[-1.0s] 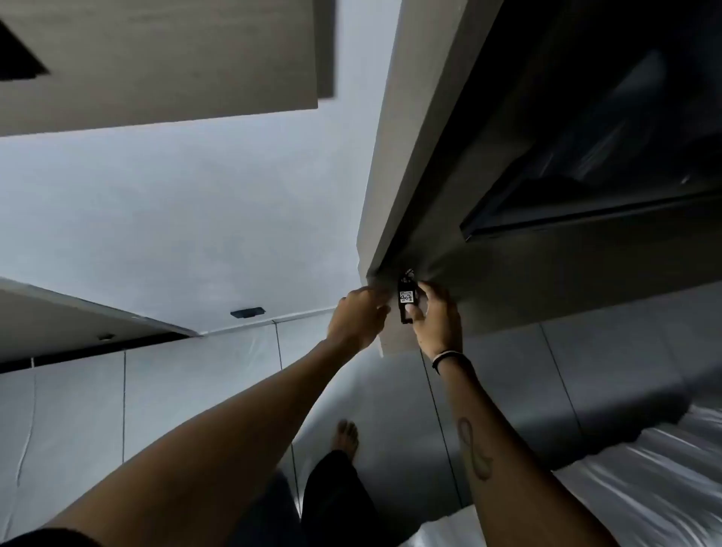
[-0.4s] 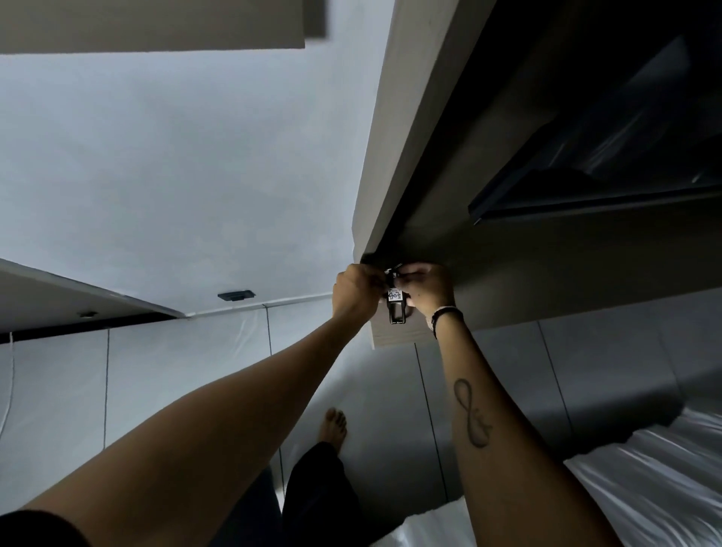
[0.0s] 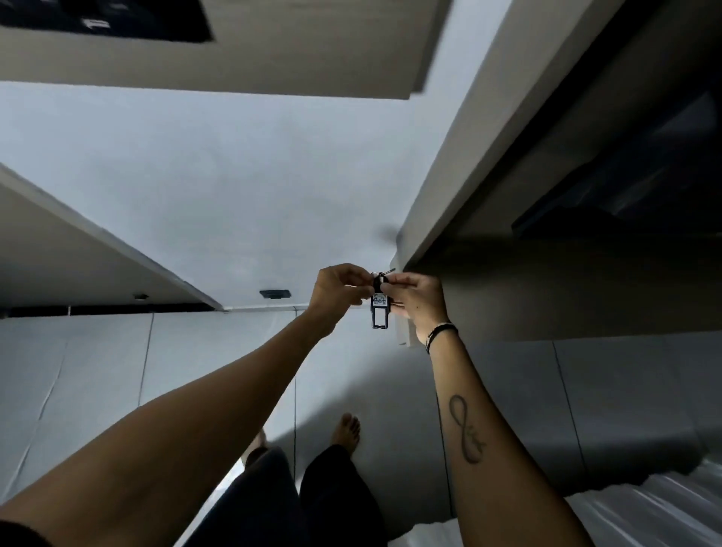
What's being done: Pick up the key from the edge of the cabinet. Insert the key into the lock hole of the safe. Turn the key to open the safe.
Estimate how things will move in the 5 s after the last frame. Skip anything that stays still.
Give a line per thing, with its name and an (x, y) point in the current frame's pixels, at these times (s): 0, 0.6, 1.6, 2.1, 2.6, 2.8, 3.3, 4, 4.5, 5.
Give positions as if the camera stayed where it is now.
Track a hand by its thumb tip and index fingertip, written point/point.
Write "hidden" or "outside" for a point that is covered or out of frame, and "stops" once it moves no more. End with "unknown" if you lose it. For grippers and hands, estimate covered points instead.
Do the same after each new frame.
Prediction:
key with black QR-code tag: (380, 300) (142, 198) hidden hidden outside outside outside outside outside outside
left hand: (368, 299)/(368, 287) (126, 197)/(121, 173) unknown
right hand: (382, 293)/(383, 286) (145, 183)/(144, 167) unknown

